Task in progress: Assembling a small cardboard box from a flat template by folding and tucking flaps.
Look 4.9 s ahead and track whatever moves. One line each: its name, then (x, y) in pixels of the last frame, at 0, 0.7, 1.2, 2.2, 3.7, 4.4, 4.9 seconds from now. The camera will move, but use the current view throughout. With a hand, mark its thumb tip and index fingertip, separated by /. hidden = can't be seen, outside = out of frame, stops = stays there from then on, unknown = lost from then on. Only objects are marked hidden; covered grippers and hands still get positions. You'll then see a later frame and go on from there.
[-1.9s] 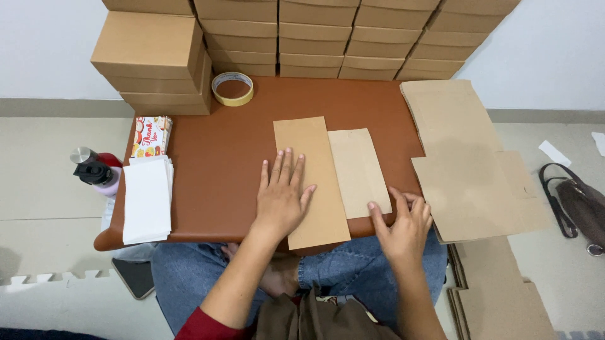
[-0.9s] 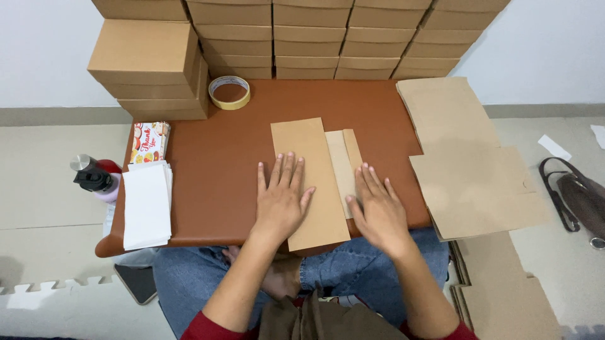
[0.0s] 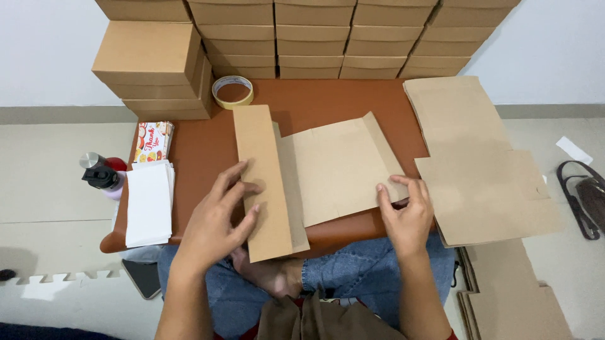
brown cardboard box template: (317, 179) (296, 178) (293, 179) (299, 158) (308, 141) stops
left hand: (256, 213)/(258, 195) (300, 230)/(295, 181) (303, 231)/(295, 187) (313, 230)/(298, 179) (319, 237)/(310, 206) (327, 241)/(325, 210) (328, 207)/(324, 195)
right hand: (384, 187)/(392, 180) (297, 220)/(294, 198) (325, 172)/(328, 156) (368, 142)/(373, 152) (365, 217)/(385, 196) (342, 217)/(338, 192) (341, 200)/(367, 171)

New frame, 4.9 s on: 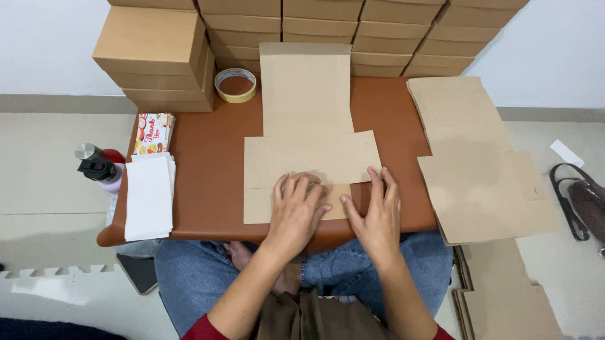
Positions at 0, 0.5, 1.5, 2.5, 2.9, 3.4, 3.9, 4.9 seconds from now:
brown cardboard box template: (308, 142) (302, 139) (299, 134) (301, 133) (303, 133) (307, 131) (308, 130) (310, 171)
left hand: (328, 207)/(325, 195) (331, 209)/(328, 172) (296, 219)/(245, 192) (309, 219)/(295, 185) (292, 194)/(245, 163) (291, 194)/(290, 159) (299, 167)/(290, 138) (323, 208)/(322, 179)
right hand: (342, 199)/(368, 170) (343, 204)/(335, 177) (326, 197)/(331, 170) (330, 201)/(302, 187) (329, 202)/(303, 188) (328, 201)/(304, 188) (327, 201)/(310, 187) (345, 192)/(357, 162)

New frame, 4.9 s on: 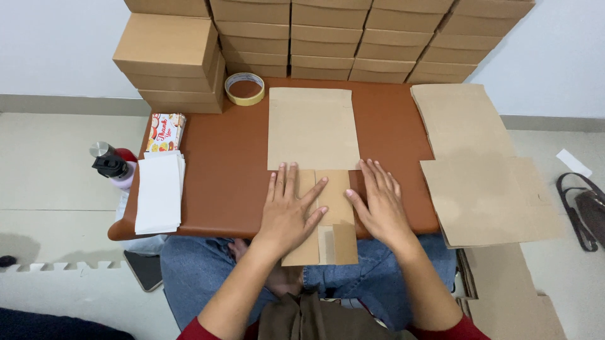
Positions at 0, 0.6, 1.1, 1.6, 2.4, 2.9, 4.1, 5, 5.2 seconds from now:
brown cardboard box template: (315, 172) (314, 171) (313, 169) (313, 170) (318, 170) (317, 171) (318, 170) (316, 174) (320, 186)
left hand: (327, 208)/(326, 180) (327, 207)/(324, 180) (296, 184)/(270, 149) (306, 173)/(292, 150) (292, 155)/(289, 119) (292, 156)/(292, 110) (313, 153)/(296, 104) (306, 111)/(292, 94) (295, 125)/(275, 108)
right hand: (349, 193)/(360, 164) (327, 180)/(334, 154) (317, 177)/(331, 148) (318, 177)/(331, 148) (343, 155)/(341, 131) (323, 134)/(332, 121) (319, 113)/(329, 93) (338, 140)/(350, 105) (369, 163)/(372, 140)

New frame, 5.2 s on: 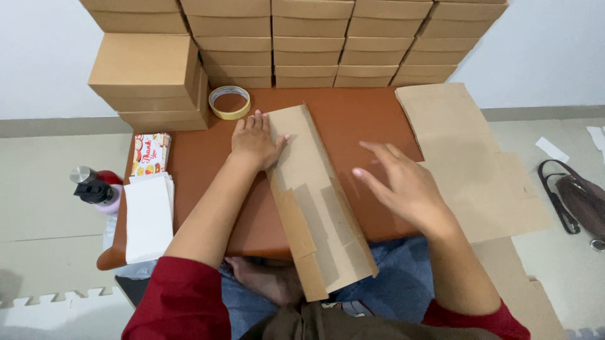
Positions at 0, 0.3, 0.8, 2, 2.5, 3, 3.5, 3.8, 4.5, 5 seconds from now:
brown cardboard box template: (315, 194) (315, 193) (299, 181) (284, 171) (278, 170) (282, 169) (281, 169) (281, 171) (278, 177) (326, 188)
left hand: (286, 134)/(264, 118) (277, 144)/(242, 126) (230, 179)/(199, 194) (351, 206)/(349, 212) (355, 206)/(345, 221) (357, 203)/(350, 211) (354, 208)/(347, 218) (351, 210)/(348, 222) (353, 217)/(355, 211) (346, 263)/(355, 267)
right hand: (364, 172)/(365, 148) (348, 324)/(364, 271) (394, 228)/(398, 227) (377, 191)/(377, 191) (363, 195)/(364, 199) (365, 200)/(366, 202) (360, 196)/(362, 206) (358, 199)/(361, 205) (358, 202)/(358, 205) (405, 191)/(382, 182)

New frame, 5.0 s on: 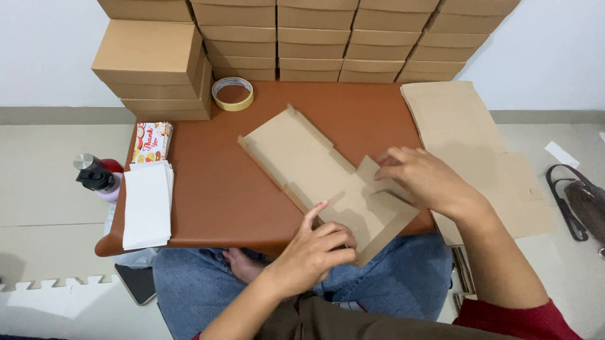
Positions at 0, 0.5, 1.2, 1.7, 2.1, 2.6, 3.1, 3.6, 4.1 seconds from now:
brown cardboard box template: (323, 183) (331, 166) (325, 177) (322, 177) (323, 176) (324, 176) (316, 170) stops
left hand: (341, 257)/(350, 261) (256, 198)/(267, 174) (277, 223)/(272, 211) (268, 233)/(270, 228) (267, 229)/(267, 225) (267, 228)/(267, 228) (279, 241)/(273, 231) (259, 234)/(256, 222) (307, 219)/(309, 219)
right hand: (403, 188)/(380, 179) (371, 210)/(365, 206) (300, 234)/(296, 224) (286, 238)/(285, 239) (287, 235)/(287, 238) (285, 232)/(286, 235) (294, 229)/(295, 232) (328, 212)/(323, 195) (345, 205)/(344, 202)

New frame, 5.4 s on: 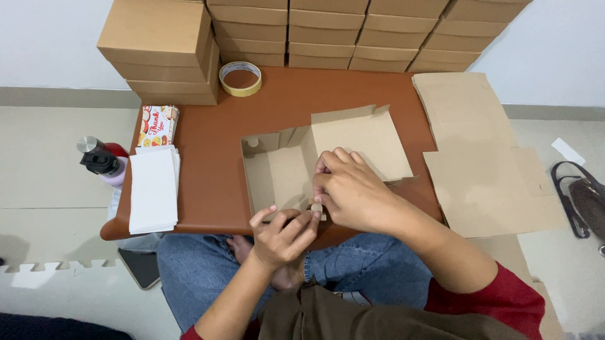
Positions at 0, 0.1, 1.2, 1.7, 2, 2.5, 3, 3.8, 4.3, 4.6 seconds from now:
brown cardboard box template: (321, 161) (321, 163) (325, 161) (334, 164) (332, 164) (333, 165) (333, 164) (330, 138) (326, 138) (326, 133)
left hand: (313, 216)/(316, 221) (312, 213)/(315, 220) (312, 216)/(307, 206) (317, 218)/(310, 211) (317, 215)/(309, 212) (315, 212)/(308, 210) (313, 204)/(310, 205) (269, 195)/(283, 192) (349, 223)/(365, 213) (309, 185)/(325, 167)
right hand: (321, 199)/(327, 201) (321, 199)/(327, 201) (324, 212)/(319, 204) (323, 204)/(324, 208) (323, 205)/(325, 206) (325, 206)/(328, 207) (319, 196)/(321, 197) (364, 146)/(360, 154) (359, 173)/(344, 165) (342, 202)/(337, 187)

